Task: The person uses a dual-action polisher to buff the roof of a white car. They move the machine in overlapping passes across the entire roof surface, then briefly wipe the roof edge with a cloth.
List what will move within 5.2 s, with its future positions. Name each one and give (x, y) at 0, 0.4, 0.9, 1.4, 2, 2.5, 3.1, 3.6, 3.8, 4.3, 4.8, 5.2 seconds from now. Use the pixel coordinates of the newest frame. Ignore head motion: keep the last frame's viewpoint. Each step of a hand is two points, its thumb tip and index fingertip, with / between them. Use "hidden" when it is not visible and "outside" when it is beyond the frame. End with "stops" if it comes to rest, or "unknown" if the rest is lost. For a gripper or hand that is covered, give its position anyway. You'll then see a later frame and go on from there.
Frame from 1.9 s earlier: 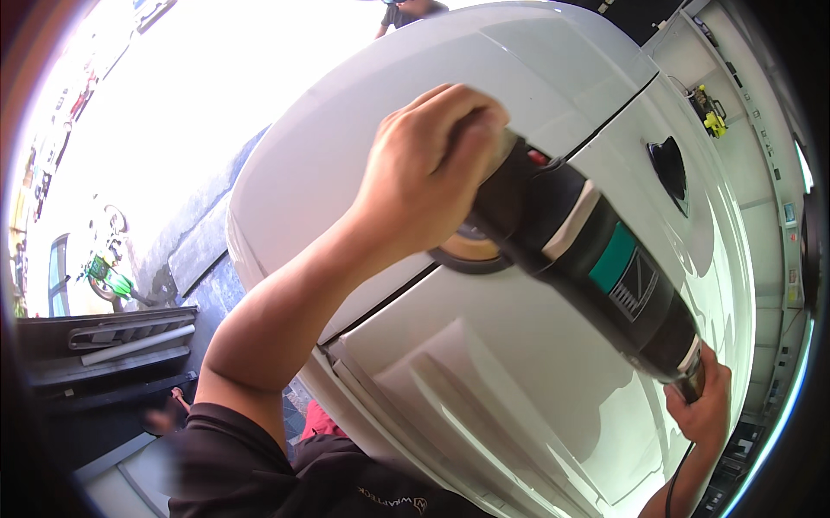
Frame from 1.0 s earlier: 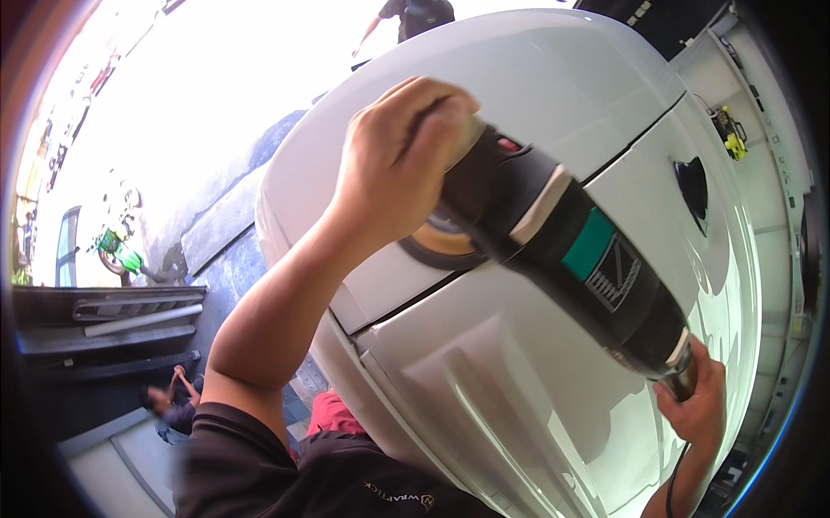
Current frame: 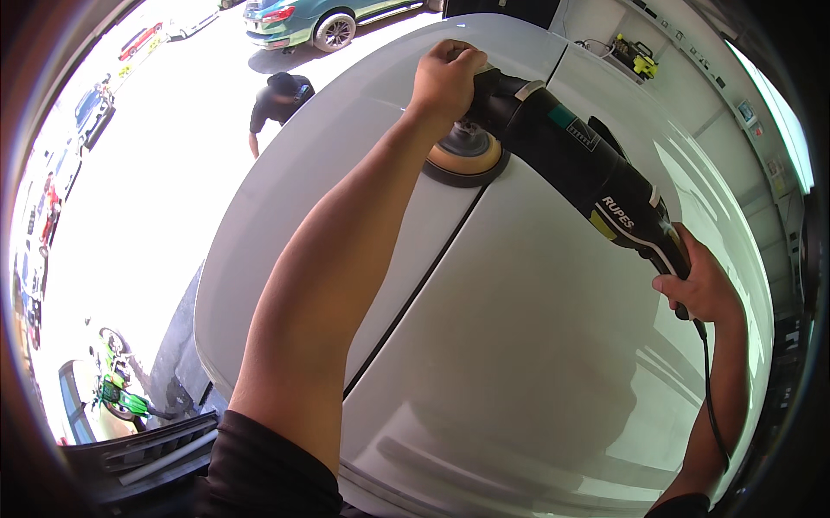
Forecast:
black Rupes polisher with power cord: (558, 155) (454, 343) (377, 126) (520, 57) (550, 114) (465, 79) (603, 139) (592, 145) (574, 136) (574, 139) (495, 131) (334, 133)
left hand: (482, 56)/(479, 54) (290, 221)/(298, 204) (257, 102)/(257, 100) (289, 160)/(285, 149) (295, 149)/(287, 139) (273, 156)/(268, 145) (411, 88)/(394, 67) (530, 47)/(523, 49) (501, 39)/(499, 43) (492, 44)/(490, 49) (407, 40)/(409, 50) (248, 76)/(260, 80)
right hand: (656, 287)/(655, 241) (593, 435)/(590, 379) (512, 216)/(511, 164) (575, 134)/(579, 120) (624, 229)/(628, 187) (552, 167)/(558, 138) (664, 266)/(673, 231) (660, 270)/(667, 228) (654, 254)/(656, 214) (665, 253)/(664, 212) (618, 262)/(620, 207) (480, 208)/(475, 147)

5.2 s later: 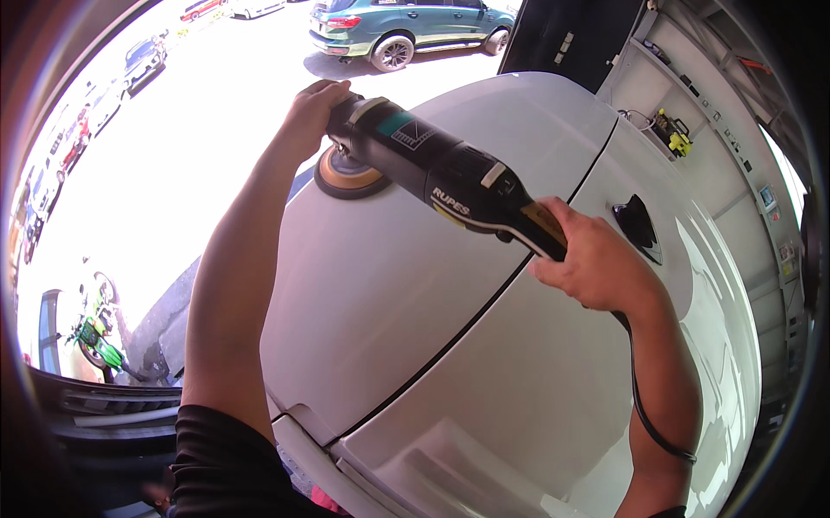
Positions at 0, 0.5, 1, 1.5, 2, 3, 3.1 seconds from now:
black Rupes polisher with power cord: (428, 166) (432, 369) (650, 462) outside outside outside outside
left hand: (350, 83)/(355, 90) (307, 237)/(316, 237) (691, 357)/(679, 344) outside/(560, 517) outside/(569, 498) unknown
right hand: (543, 264)/(546, 212) (555, 462)/(566, 410) outside outside outside outside outside

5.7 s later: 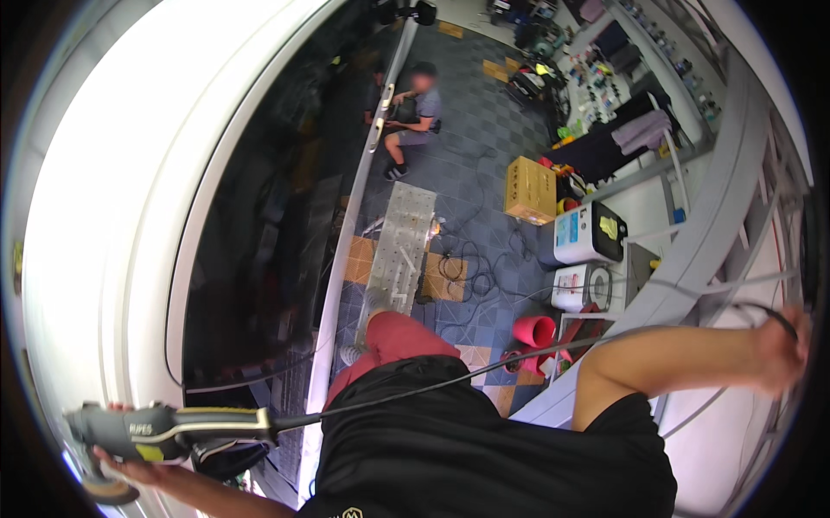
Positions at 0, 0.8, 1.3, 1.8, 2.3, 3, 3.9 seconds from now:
black Rupes polisher with power cord: (156, 435) (179, 308) (153, 259) (151, 276) (158, 236) (158, 236) (154, 273)
left hand: (101, 448)/(102, 411) (121, 306)/(130, 290) (106, 238)/(119, 227) (102, 266)/(111, 258) (111, 230)/(121, 232) (110, 230)/(121, 222) (108, 273)/(112, 261)

